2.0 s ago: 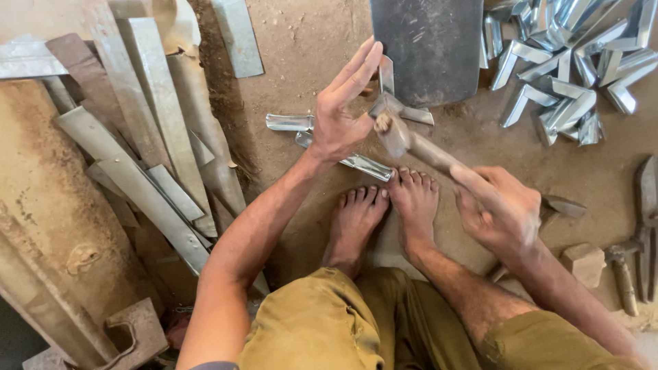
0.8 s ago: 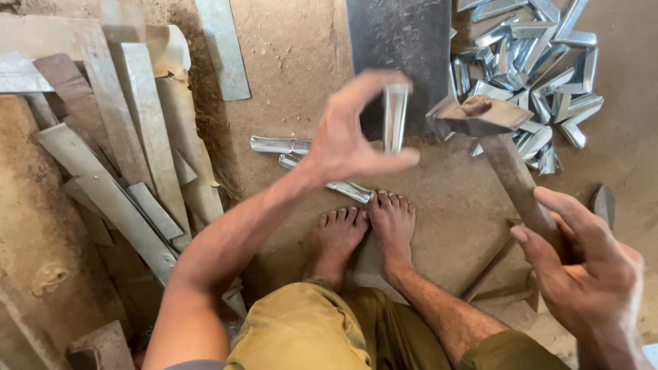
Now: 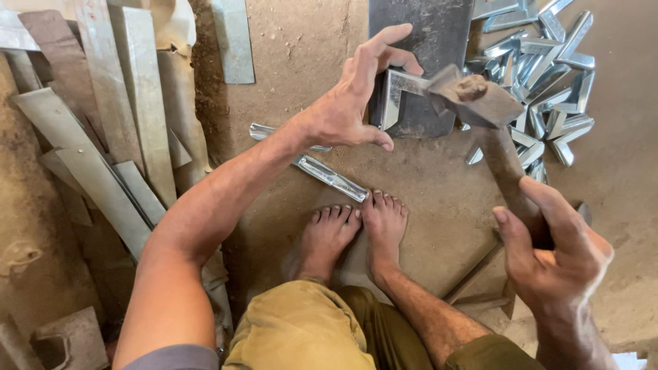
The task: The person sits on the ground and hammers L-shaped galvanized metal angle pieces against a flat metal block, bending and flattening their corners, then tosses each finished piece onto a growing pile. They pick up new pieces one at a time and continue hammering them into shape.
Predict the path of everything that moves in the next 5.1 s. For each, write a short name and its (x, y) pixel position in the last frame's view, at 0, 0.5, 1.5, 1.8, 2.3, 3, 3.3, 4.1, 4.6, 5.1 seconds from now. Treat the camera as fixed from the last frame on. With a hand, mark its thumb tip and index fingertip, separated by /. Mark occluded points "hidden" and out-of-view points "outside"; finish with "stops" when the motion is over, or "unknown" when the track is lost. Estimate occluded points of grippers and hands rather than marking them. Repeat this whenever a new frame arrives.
wooden-handled hammer: (504, 159) (459, 111) (486, 193) (477, 188) (464, 127) (475, 161) (427, 193) (447, 185) (428, 181) (453, 202)
galvanized metal corner piece: (397, 88) (396, 92) (392, 100) (397, 99) (393, 99) (354, 138) (361, 126) (351, 144) (357, 124) (395, 115)
left hand: (398, 166)/(407, 29) (392, 166)/(406, 9) (400, 158)/(407, 23) (387, 164)/(405, 32) (382, 151)/(404, 32) (384, 180)/(371, 140) (369, 145)/(358, 94) (376, 172)/(379, 139) (383, 137)/(384, 77) (388, 148)/(388, 84)
right hand: (498, 205)/(531, 176) (470, 171)/(486, 138) (483, 201)/(495, 198) (467, 195)/(482, 198) (462, 188)/(483, 152) (470, 203)/(492, 172) (438, 230)/(444, 206) (453, 224)/(465, 201) (434, 207)/(436, 184) (454, 222)/(466, 208)

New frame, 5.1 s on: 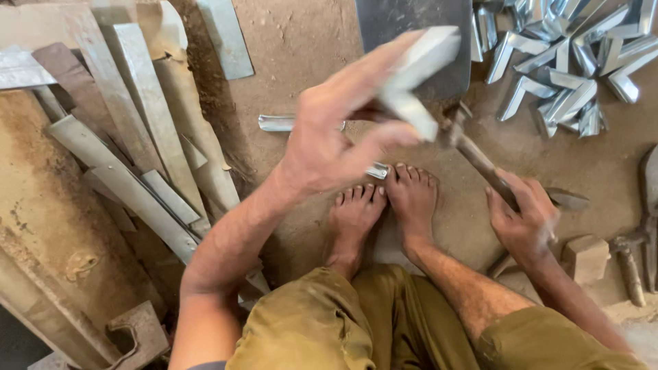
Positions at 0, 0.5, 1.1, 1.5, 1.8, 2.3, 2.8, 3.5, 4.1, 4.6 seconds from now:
wooden-handled hammer: (483, 166) (473, 169) (473, 169) (473, 169) (473, 169) (473, 169) (477, 170) (447, 147) (429, 155) (440, 151)
galvanized metal corner piece: (409, 80) (533, 58) hidden hidden hidden hidden hidden hidden hidden hidden
galvanized metal corner piece: (372, 170) (355, 156) (376, 162) (386, 171) (409, 177) (419, 190) (389, 116) (372, 101) (374, 97) (370, 89)
left hand: (394, 120)/(383, 49) (328, 167)/(328, 114) (362, 130)/(374, 123) (401, 158)/(400, 147) (400, 239)/(405, 137) (406, 216)/(420, 153) (404, 130)/(360, 61) (394, 120)/(372, 36) (378, 105)/(376, 38) (393, 119)/(377, 36)
right hand: (492, 187)/(503, 170) (370, 175)/(374, 148) (389, 179)/(397, 154) (389, 188)/(400, 178) (399, 195)/(395, 186) (410, 210)/(398, 211) (469, 178)/(485, 167) (453, 169)/(466, 142) (450, 176)/(454, 157) (459, 173)/(466, 154)

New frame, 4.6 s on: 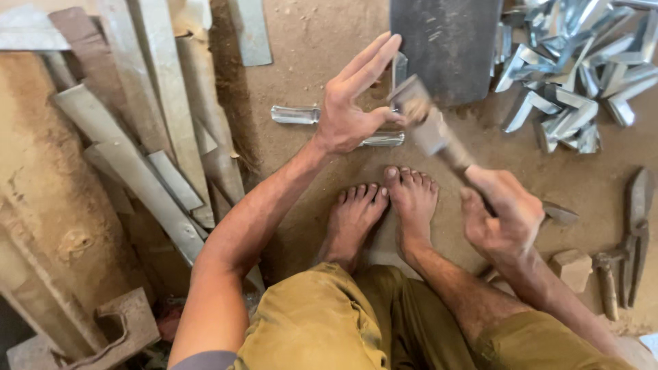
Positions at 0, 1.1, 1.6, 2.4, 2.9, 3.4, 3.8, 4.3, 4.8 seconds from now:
wooden-handled hammer: (454, 154) (534, 137) (545, 142) (506, 92) (499, 81) (496, 113) (528, 143) (525, 110) (498, 93)
galvanized metal corner piece: (401, 84) (431, 27) (418, 118) (420, 62) (418, 58) (419, 57) (419, 57) (425, 54) (415, 63)
left hand: (403, 122)/(397, 38) (458, 71)/outside (420, 155)/(425, 74) (408, 126)/outside (402, 126)/outside (401, 130)/outside (463, 73)/outside (414, 131)/outside (410, 128)/outside
right hand: (464, 179)/(474, 161) (515, 188)/(555, 154) (545, 199)/(576, 159) (501, 136)/(521, 103) (495, 140)/(519, 107) (505, 145)/(519, 134) (516, 159)/(538, 152) (514, 132)/(533, 127) (498, 148)/(521, 113)

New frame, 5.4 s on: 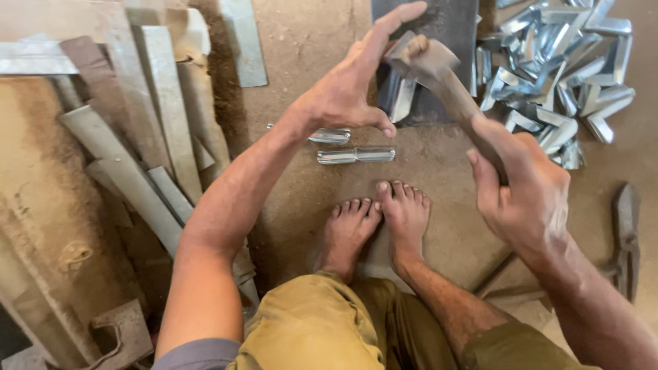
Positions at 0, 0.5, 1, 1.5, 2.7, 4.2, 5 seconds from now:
wooden-handled hammer: (461, 108) (516, 120) (438, 193) (427, 157) (439, 167) (441, 179) (441, 179)
galvanized metal corner piece: (401, 87) (361, 104) (381, 123) (380, 112) (377, 114) hidden hidden
galvanized metal corner piece: (356, 155) (356, 155) (356, 155) (356, 155) (356, 155) (383, 172) (380, 148)
left hand: (400, 147)/(415, 5) (392, 156)/(384, 87) (391, 147)/(383, 101) (402, 131)/(389, 61) (406, 135)/(393, 60) (365, 153)/(374, 143) (391, 141)/(394, 127)
right hand: (479, 163)/(499, 126) (506, 167)/(538, 131) (462, 219)/(466, 203) (456, 198)/(446, 176) (454, 190)/(452, 166) (380, 192)/(390, 166) (383, 171)/(391, 149)

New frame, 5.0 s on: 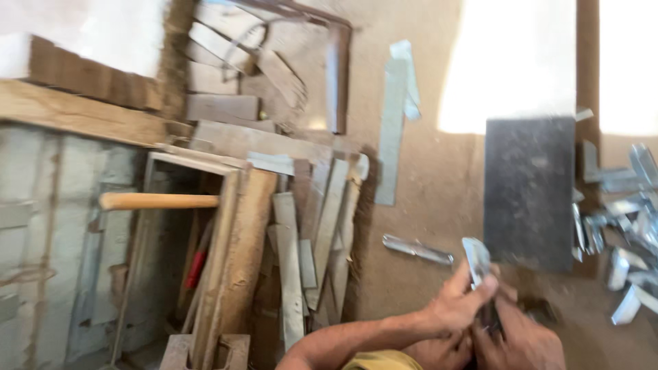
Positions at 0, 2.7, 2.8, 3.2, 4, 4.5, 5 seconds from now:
wooden-handled hammer: (543, 321) (554, 294) (562, 311) (543, 299) (534, 292) (522, 294) (539, 299)
galvanized metal corner piece: (480, 272) (491, 249) (492, 247) (492, 247) (490, 248) (491, 241) (490, 240)
left hand: (490, 277)/(495, 266) (493, 254)/(489, 205) (493, 256)/(491, 206) (498, 272)/(495, 206) (505, 273)/(497, 208) (502, 269)/(496, 208) (498, 270)/(495, 206)
right hand: (479, 306)/(491, 287) (560, 325)/(587, 297) (563, 332)/(590, 303) (553, 342)/(577, 314) (553, 340)/(568, 314) (548, 340)/(556, 314) (565, 340)/(577, 313)

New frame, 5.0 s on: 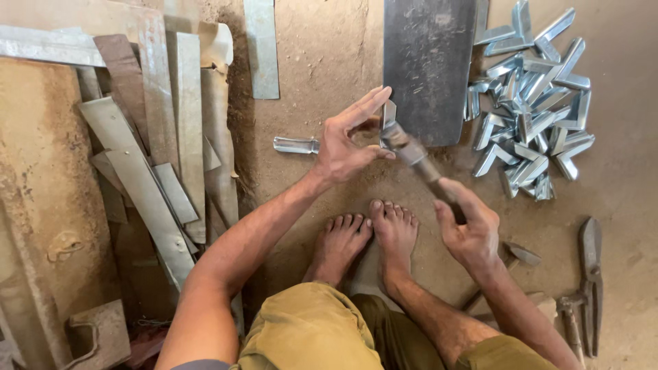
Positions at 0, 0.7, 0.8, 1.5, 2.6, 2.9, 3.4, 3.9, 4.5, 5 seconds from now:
wooden-handled hammer: (432, 178) (499, 178) (504, 180) (503, 176) (474, 143) (462, 175) (495, 193) (472, 194) (473, 143) (487, 137)
galvanized metal corner piece: (390, 125) (419, 88) (415, 104) (407, 151) (408, 109) (409, 110) (416, 98) (413, 106) (405, 110) (387, 107)
left hand: (393, 155)/(390, 86) (445, 128)/(438, 44) (440, 139)/(435, 64) (407, 189)/(408, 119) (398, 178)/(422, 42) (391, 170)/(424, 53) (447, 108)/(412, 56) (396, 169)/(416, 43) (400, 164)/(420, 49) (396, 160)/(393, 82)
right hand: (443, 204)/(454, 180) (493, 224)/(524, 190) (501, 229)/(531, 192) (511, 228)/(536, 187) (474, 186)/(494, 157) (461, 195)/(477, 180) (487, 213)/(515, 204) (463, 195)/(480, 186) (465, 175)/(484, 137) (481, 184)/(496, 149)

